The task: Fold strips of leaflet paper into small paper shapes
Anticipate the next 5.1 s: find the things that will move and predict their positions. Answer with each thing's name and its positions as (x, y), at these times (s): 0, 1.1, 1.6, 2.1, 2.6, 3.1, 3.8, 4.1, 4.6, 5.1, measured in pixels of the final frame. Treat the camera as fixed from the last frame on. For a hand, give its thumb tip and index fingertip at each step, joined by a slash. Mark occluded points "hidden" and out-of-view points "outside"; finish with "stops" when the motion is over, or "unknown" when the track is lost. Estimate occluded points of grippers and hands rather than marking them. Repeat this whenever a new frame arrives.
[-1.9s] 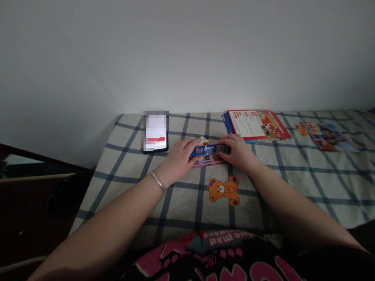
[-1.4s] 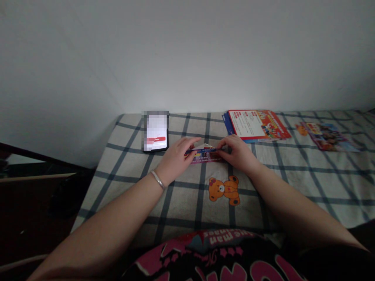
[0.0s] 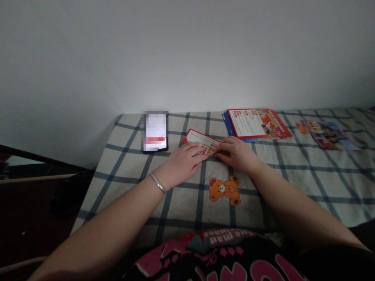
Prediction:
left hand: (201, 163)/(208, 157) (206, 166)/(213, 157) (208, 167)/(214, 156) (209, 166)/(214, 156) (205, 167)/(210, 158) (201, 164)/(207, 156) (201, 163)/(206, 153) (200, 161)/(204, 150) (203, 161)/(203, 158) (202, 156)/(201, 156)
right hand: (216, 154)/(215, 154) (216, 150)/(217, 146) (222, 150)/(217, 144) (220, 152)/(215, 140) (224, 151)/(216, 140) (223, 150)/(216, 140) (215, 154)/(212, 153) (215, 154)/(215, 155) (211, 158)/(210, 158) (212, 157)/(211, 156)

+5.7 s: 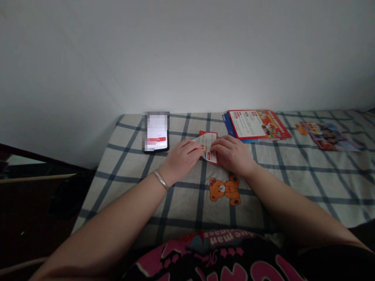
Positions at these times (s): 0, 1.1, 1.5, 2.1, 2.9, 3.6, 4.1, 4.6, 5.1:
left hand: (201, 155)/(203, 156) (201, 161)/(200, 157) (196, 160)/(199, 157) (199, 157)/(194, 158) (196, 154)/(193, 153) (200, 156)/(205, 154) (204, 165)/(210, 155) stops
right hand: (215, 153)/(210, 152) (213, 161)/(210, 157) (219, 156)/(218, 156) (213, 155)/(215, 156) (211, 151)/(212, 151) (214, 147)/(215, 146) (217, 144)/(214, 145) (216, 154)/(211, 153) (222, 151)/(220, 152)

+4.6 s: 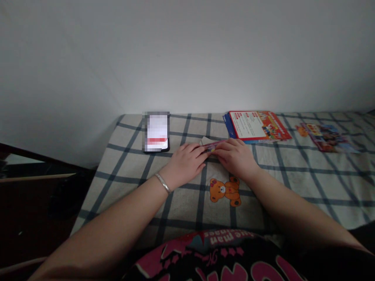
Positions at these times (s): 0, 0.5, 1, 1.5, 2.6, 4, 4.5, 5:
left hand: (205, 164)/(210, 154) (203, 163)/(208, 155) (195, 161)/(195, 159) (192, 162)/(186, 165) (194, 153)/(200, 145) (196, 157)/(198, 154) (197, 157)/(195, 149) (193, 152)/(190, 152)
right hand: (216, 155)/(212, 153) (223, 152)/(221, 153) (231, 151)/(227, 151) (234, 150)/(230, 151) (220, 150)/(214, 143) (217, 151)/(214, 140) (217, 152)/(213, 137) (218, 148)/(214, 145)

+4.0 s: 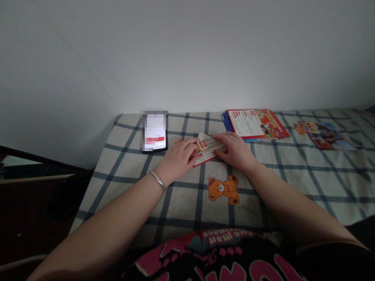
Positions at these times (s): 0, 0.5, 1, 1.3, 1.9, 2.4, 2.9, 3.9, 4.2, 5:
left hand: (195, 156)/(197, 153) (196, 156)/(193, 148) (191, 151)/(189, 151) (191, 151)/(193, 149) (187, 147)/(188, 145) (193, 148)/(192, 151) (192, 151)/(191, 150) (202, 164)/(206, 155) (203, 166)/(207, 155) (207, 168)/(212, 155)
right hand: (216, 150)/(213, 139) (215, 151)/(211, 136) (216, 147)/(213, 143) (217, 149)/(215, 149) (212, 160)/(215, 152) (214, 153)/(214, 153) (217, 150)/(217, 147) (215, 154)/(213, 153) (215, 150)/(215, 149) (213, 149)/(217, 147)

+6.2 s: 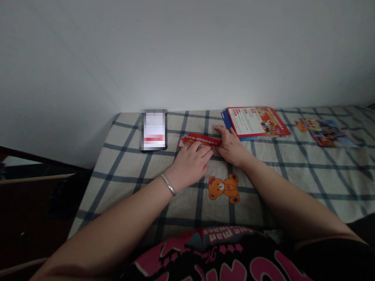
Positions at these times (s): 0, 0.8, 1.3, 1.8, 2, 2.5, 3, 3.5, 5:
folded colorful leaflet paper: (202, 142) (201, 141) (201, 142) (200, 144) (201, 145) (203, 147) (203, 149) (202, 151) (205, 145)
left hand: (208, 162)/(213, 154) (207, 162)/(209, 157) (205, 162)/(210, 156) (202, 166)/(207, 157) (203, 165)/(207, 159) (200, 159)/(204, 150) (198, 159)/(201, 141) (199, 159)/(200, 147) (192, 146)/(198, 148)
right hand: (220, 148)/(214, 129) (223, 148)/(213, 132) (222, 147)/(213, 132) (217, 149)/(209, 144) (215, 147)/(211, 147) (213, 148)/(210, 143) (211, 152)/(209, 148) (209, 155)/(207, 153) (219, 143)/(217, 144)

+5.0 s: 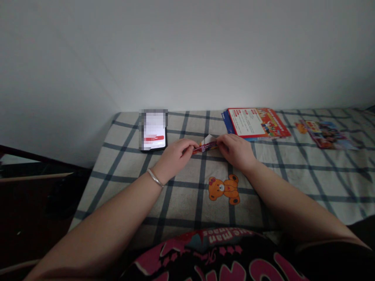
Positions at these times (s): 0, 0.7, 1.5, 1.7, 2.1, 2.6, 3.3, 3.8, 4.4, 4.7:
left hand: (192, 147)/(198, 148) (195, 151)/(199, 151) (193, 151)/(199, 148) (192, 151)/(200, 148) (196, 151)/(199, 146) (194, 149)/(200, 148) (193, 148)/(194, 149) (190, 145)/(193, 145) (197, 154)/(203, 150) (199, 158)/(204, 150)

